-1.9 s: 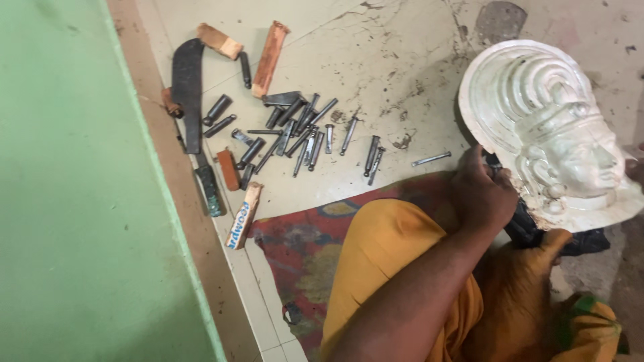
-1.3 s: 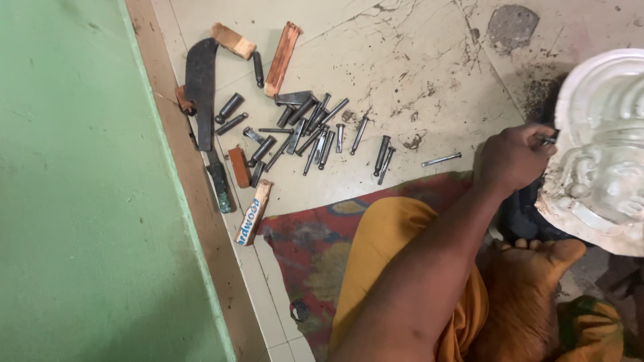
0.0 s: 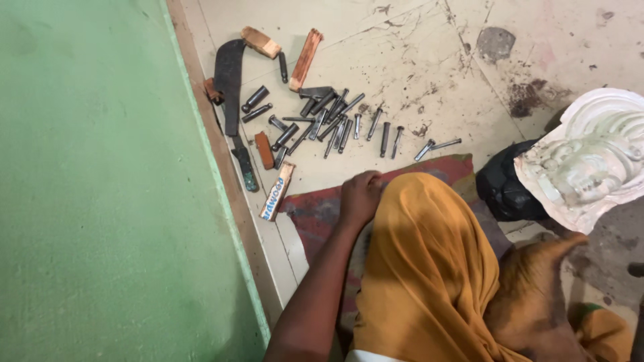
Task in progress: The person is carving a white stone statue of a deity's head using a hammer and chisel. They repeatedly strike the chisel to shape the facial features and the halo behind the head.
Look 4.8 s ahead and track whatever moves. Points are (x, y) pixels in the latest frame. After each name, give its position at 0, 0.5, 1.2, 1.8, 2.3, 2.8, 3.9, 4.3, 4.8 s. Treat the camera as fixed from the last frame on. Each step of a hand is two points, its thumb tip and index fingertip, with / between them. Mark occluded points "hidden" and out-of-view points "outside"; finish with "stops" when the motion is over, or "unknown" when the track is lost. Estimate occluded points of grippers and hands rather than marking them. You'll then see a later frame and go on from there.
white deity head statue: (589, 159) (612, 151) stops
wooden-handled hammer: hidden hidden hidden hidden outside (643, 181) outside outside outside
dark steel chisel: hidden hidden hidden (405, 106) (513, 138) (529, 146) (545, 143) (541, 148) (538, 145)
left hand: (381, 178)/(381, 171) (347, 137)/(325, 118) (350, 94)/(346, 92) (399, 94)/(395, 89) (523, 143)/(518, 128) (534, 152)/(535, 121) (550, 152)/(540, 109) (545, 153)/(532, 113) (543, 150)/(511, 111)
right hand: (543, 265)/(554, 267) (541, 223)/(551, 223) (549, 232)/(558, 231) (599, 283)/(616, 278) outside outside outside outside outside

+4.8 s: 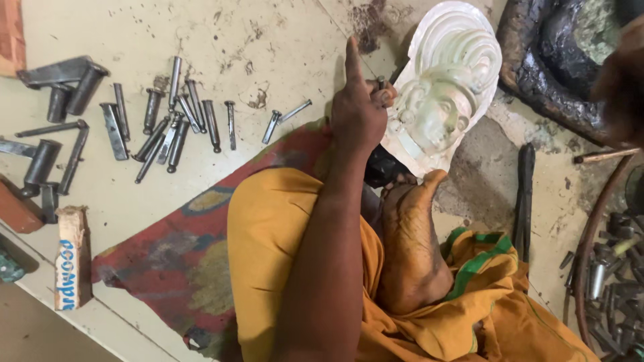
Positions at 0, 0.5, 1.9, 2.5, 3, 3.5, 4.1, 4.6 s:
wooden-handled hammer: (574, 44) (561, 47) (442, 139) (440, 165) (479, 171) (515, 140) (478, 120) (467, 114)
dark steel chisel: (381, 85) (386, 91) (384, 105) (392, 117) (384, 103) (382, 101) (375, 97) (378, 91)
left hand: (386, 90)/(347, 42) (388, 95)/(350, 45) (380, 113)/(378, 53) (390, 107)/(395, 61) (380, 102)/(370, 60) (375, 105)/(368, 56) (375, 98)/(352, 55) (372, 99)/(357, 47)
right hand: (572, 83)/(570, 42) (520, 103)/(515, 47) (486, 205)/(486, 169) (474, 217)/(479, 182) (483, 214)/(502, 186) (507, 186)/(500, 140) (495, 170)/(490, 129) (497, 185)/(498, 151)

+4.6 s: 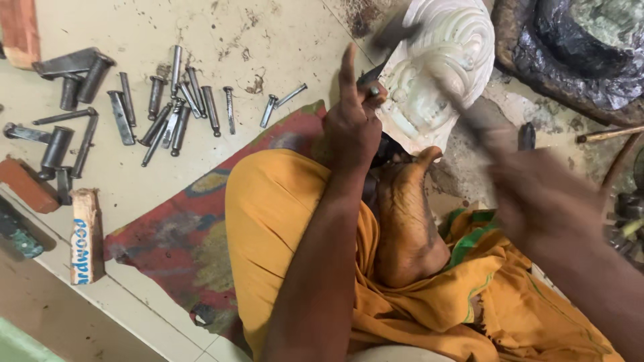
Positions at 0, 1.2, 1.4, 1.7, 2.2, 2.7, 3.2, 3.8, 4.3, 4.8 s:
white deity head statue: (437, 72) (451, 74) (447, 78) (431, 58) (441, 71) stops
wooden-handled hammer: (461, 109) (487, 153) (473, 155) (518, 82) (533, 120) (535, 161) (608, 148) (564, 162) (505, 175) (509, 185)
dark steel chisel: (373, 90) (352, 58) (352, 65) (370, 124) (457, 92) (471, 96) (475, 100) (471, 112) (469, 115) (468, 125)
left hand: (370, 99)/(350, 50) (361, 52)/(356, 9) (360, 68)/(354, 32) (376, 116)/(355, 85) (460, 96)/(462, 83) (474, 99)/(487, 90) (463, 104)/(496, 70) (466, 116)/(507, 84) (463, 121)/(503, 94) (460, 128)/(505, 103)
right hand: (493, 179)/(494, 144) (453, 171)/(460, 167) (451, 163)/(454, 160) (479, 99)/(488, 96) (518, 148)/(514, 140) (533, 189)/(543, 162) (607, 151)/(605, 127) (550, 188)/(560, 166) (505, 211)/(513, 185) (511, 218)/(527, 192)

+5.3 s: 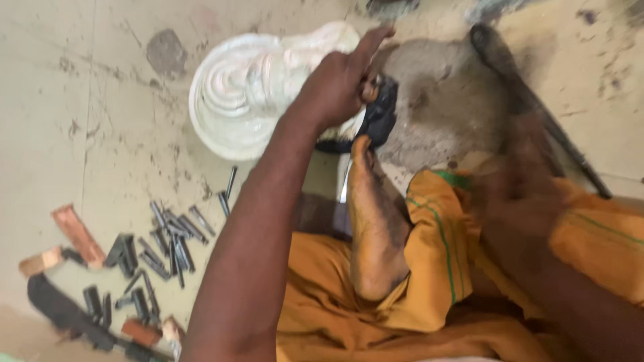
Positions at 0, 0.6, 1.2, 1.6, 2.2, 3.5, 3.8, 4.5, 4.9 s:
white deity head statue: (274, 90) (274, 90) (274, 90) (274, 90) (274, 90) (290, 89) (296, 99) (321, 110) (321, 110)
wooden-handled hammer: (523, 136) (432, 142) (483, 139) (482, 122) (431, 139) (404, 86) (399, 75) (493, 148) (501, 124)
dark steel chisel: (373, 82) (367, 94) (362, 99) (353, 86) (363, 95) (202, 125) (220, 155) (393, 72) (401, 78)
left hand: (366, 97)/(384, 36) (359, 95)/(380, 30) (346, 118)/(380, 56) (354, 76)/(375, 62) (365, 100)/(375, 54) (208, 123)/(181, 98) (227, 154)/(184, 127) (386, 88)/(394, 65) (392, 86)/(413, 52)
right hand: (473, 175)/(479, 137) (460, 183)/(470, 142) (464, 197)/(463, 165) (473, 166)/(498, 119) (448, 180)/(457, 131) (369, 120)/(397, 103) (374, 115)/(403, 90) (486, 181)/(497, 153) (493, 165)/(516, 112)

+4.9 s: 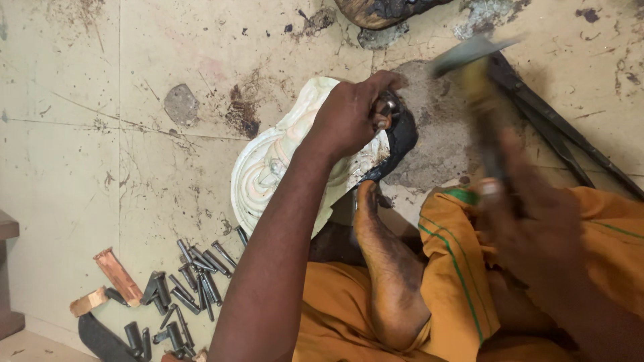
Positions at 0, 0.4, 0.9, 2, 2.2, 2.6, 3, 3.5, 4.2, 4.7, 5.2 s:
wooden-handled hammer: (489, 146) (473, 171) (557, 134) (580, 169) (488, 173) (478, 175) (513, 153) (468, 196) (480, 128) (442, 79) (428, 115)
dark steel chisel: (388, 107) (391, 110) (392, 114) (389, 110) (389, 113) (385, 113) (391, 107) (398, 128) (340, 109) (356, 102) (362, 99)
left hand: (381, 114)/(396, 81) (385, 117)/(402, 76) (384, 125)/(405, 87) (382, 120)/(403, 74) (385, 117)/(402, 70) (385, 116)/(399, 62) (385, 124)/(404, 75) (392, 117)/(415, 88) (348, 109)/(338, 83) (367, 103)/(321, 64) (370, 98)/(332, 52)
right hand: (487, 188)/(503, 132) (473, 197)/(476, 151) (481, 213)/(486, 174) (519, 199)/(541, 149) (481, 190)/(492, 139) (486, 194)/(496, 143) (478, 209)/(482, 168) (452, 237)/(471, 194) (478, 178)/(496, 114) (429, 130)/(414, 88) (447, 115)/(438, 78)

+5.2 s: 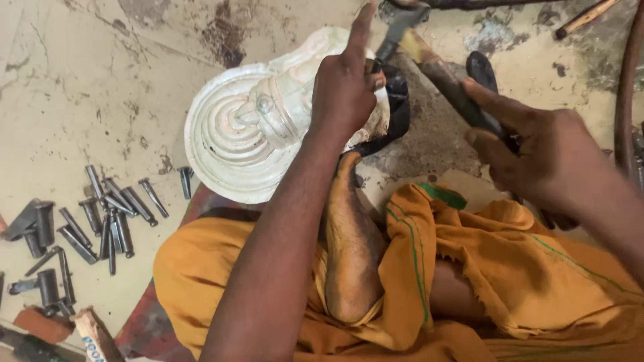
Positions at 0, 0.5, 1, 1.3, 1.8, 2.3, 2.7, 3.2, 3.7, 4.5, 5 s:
white deity head statue: (282, 117) (282, 117) (282, 117) (282, 117) (282, 117) (282, 117) (282, 117) (282, 117) (282, 117) (263, 106) (281, 65)
wooden-handled hammer: (463, 101) (569, 61) (516, 97) (524, 108) (474, 156) (457, 166) (514, 180) (477, 173) (457, 174) (385, 6) (391, 72)
dark steel chisel: (373, 67) (385, 51) (391, 68) (394, 71) (394, 95) (385, 114) (381, 112) (373, 123) (356, 141) (167, 180) hidden
left hand: (378, 70)/(366, 0) (384, 67)/(376, 2) (380, 67)/(391, 3) (379, 70)/(408, 10) (380, 89)/(416, 30) (372, 114)/(404, 46) (360, 121)/(400, 61) (359, 119)/(402, 72) (349, 130)/(398, 78) (182, 173)/(143, 166) (196, 67)/(165, 50)
right hand: (486, 105)/(486, 65) (505, 109)/(513, 83) (508, 137)/(520, 81) (508, 161)/(534, 114) (480, 183)/(487, 147) (500, 187)/(492, 179) (491, 190)/(493, 159) (495, 196)/(490, 169) (487, 194)/(482, 174) (372, 54)/(381, 44) (377, 112)/(382, 98)

